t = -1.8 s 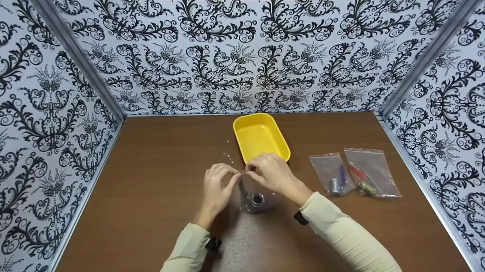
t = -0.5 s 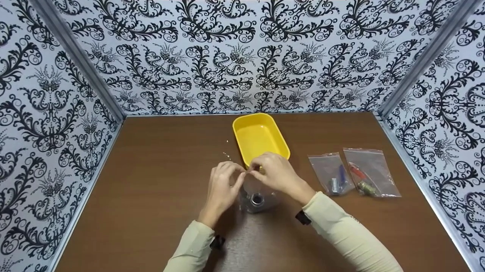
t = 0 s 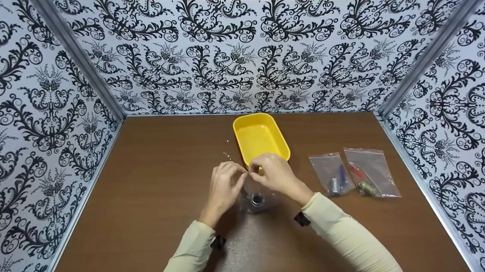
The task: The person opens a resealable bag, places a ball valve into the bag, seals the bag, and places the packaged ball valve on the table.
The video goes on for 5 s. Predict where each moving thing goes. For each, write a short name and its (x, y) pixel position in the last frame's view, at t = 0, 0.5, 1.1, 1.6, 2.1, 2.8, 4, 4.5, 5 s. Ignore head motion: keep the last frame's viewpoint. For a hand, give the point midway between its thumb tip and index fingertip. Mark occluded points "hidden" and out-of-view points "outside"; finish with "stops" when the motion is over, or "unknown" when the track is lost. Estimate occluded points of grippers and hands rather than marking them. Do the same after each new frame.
right hand: (251, 175) (254, 174) (253, 174) (255, 174) (255, 174) (257, 173) (259, 172) (260, 173) (263, 172)

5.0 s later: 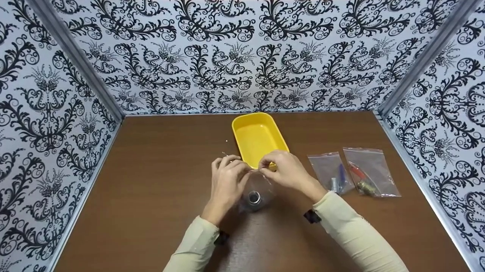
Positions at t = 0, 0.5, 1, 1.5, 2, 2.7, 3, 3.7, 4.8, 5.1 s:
right hand: (262, 172) (259, 170) (261, 170) (260, 170) (261, 169) (266, 167) (267, 167) (263, 170) (259, 187) (260, 187)

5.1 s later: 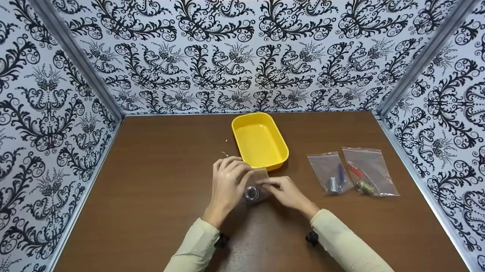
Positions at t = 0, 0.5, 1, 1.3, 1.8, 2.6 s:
clear resealable bag with silver ball valve: (253, 187) (255, 187) (272, 197) (289, 203) (317, 219) (347, 220)
left hand: (255, 173) (250, 169) (248, 168) (245, 170) (241, 172) (236, 174)
right hand: (260, 186) (262, 186) (280, 196) (299, 203) (327, 220) (357, 222)

